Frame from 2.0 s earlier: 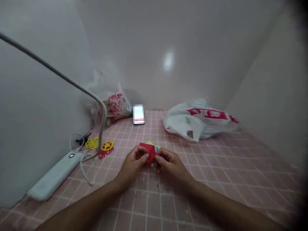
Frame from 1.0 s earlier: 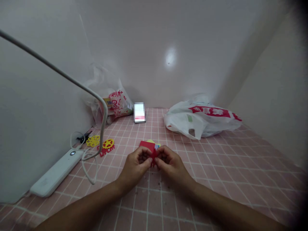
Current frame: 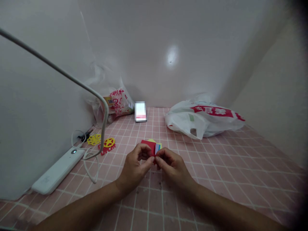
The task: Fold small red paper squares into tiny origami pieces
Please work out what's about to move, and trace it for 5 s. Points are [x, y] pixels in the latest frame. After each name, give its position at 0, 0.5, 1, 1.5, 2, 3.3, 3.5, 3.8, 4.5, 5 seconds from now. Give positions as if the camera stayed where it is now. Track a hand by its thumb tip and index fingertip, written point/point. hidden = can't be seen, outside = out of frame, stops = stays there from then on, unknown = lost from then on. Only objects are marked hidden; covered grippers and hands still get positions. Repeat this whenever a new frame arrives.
left hand: [152, 156]/[151, 153] [153, 156]/[152, 158] [153, 157]/[153, 158] [154, 154]/[153, 155] [154, 153]/[153, 160] [152, 157]/[152, 158] [153, 159]/[153, 155] [153, 158]/[152, 159] [151, 163]/[154, 167] [152, 158]/[153, 161]
right hand: [155, 158]/[156, 162] [157, 156]/[156, 162] [155, 158]/[156, 163] [158, 154]/[157, 157] [156, 153]/[157, 160] [155, 159]/[156, 158] [156, 160]/[157, 159] [154, 159]/[156, 159] [161, 164]/[159, 166] [157, 160]/[156, 160]

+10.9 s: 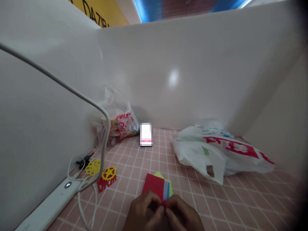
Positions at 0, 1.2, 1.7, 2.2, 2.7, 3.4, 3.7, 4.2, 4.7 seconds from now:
left hand: [159, 206]/[161, 208] [161, 208]/[166, 211] [160, 200]/[161, 210] [164, 202]/[162, 208] [164, 205]/[162, 200] [163, 208]/[166, 210] [162, 205]/[165, 210] [161, 203]/[165, 208] [162, 206]/[165, 211]
right hand: [165, 205]/[165, 213] [169, 210]/[166, 219] [169, 203]/[167, 200] [167, 201]/[169, 207] [166, 200]/[168, 208] [169, 199]/[171, 207] [169, 200]/[171, 207] stops

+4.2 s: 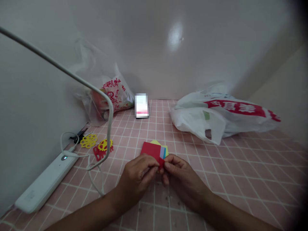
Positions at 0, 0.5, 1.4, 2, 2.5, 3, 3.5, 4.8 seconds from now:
small folded red paper: [161, 163] [161, 164] [161, 166] [162, 167] [161, 169] [161, 169] [162, 168] [160, 167]
right hand: [164, 164]/[165, 166] [163, 165]/[165, 167] [162, 169]/[163, 166] [164, 166]/[165, 170] [162, 168]/[162, 172] [162, 167]/[163, 171] [164, 165]/[165, 169] [161, 170]/[161, 173]

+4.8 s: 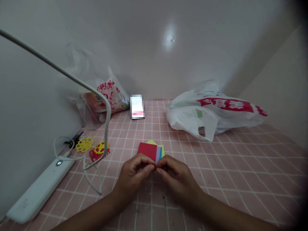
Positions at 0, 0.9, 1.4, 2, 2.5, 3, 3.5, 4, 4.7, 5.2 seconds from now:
small folded red paper: [155, 167] [156, 168] [155, 168] [151, 176] [159, 184] [164, 187] stops
left hand: [152, 166]/[154, 168] [156, 167]/[155, 169] [154, 167]/[153, 170] [152, 171]/[152, 169] [159, 183]/[159, 181] [165, 188]/[164, 188] [165, 188]/[164, 189] [167, 188]/[164, 188] [168, 184]/[163, 185] [168, 186]/[163, 188]
right hand: [157, 169]/[157, 173] [158, 167]/[160, 174] [158, 166]/[160, 170] [152, 175]/[155, 178] [159, 189]/[162, 186] [165, 188]/[165, 186] [167, 188]/[167, 186] [168, 189]/[170, 189] [167, 186]/[168, 186] [166, 187]/[166, 187]

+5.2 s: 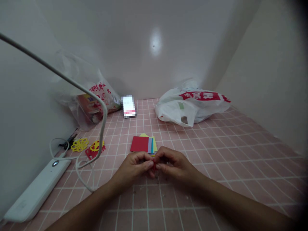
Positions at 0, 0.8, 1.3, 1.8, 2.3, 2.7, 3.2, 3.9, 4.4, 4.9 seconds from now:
left hand: [157, 163]/[154, 167] [157, 163]/[155, 169] [158, 165]/[157, 170] [160, 170]/[158, 174] [157, 168]/[156, 171] [155, 161]/[154, 165] [158, 165]/[156, 164] [154, 159]/[152, 159] stops
right hand: [156, 165]/[156, 165] [158, 166]/[160, 168] [155, 167]/[159, 166] [159, 174]/[159, 166] [158, 169]/[158, 163] [155, 165]/[159, 167] [157, 166]/[161, 171] [154, 169]/[158, 170] [157, 166]/[158, 169] [156, 164]/[156, 167]

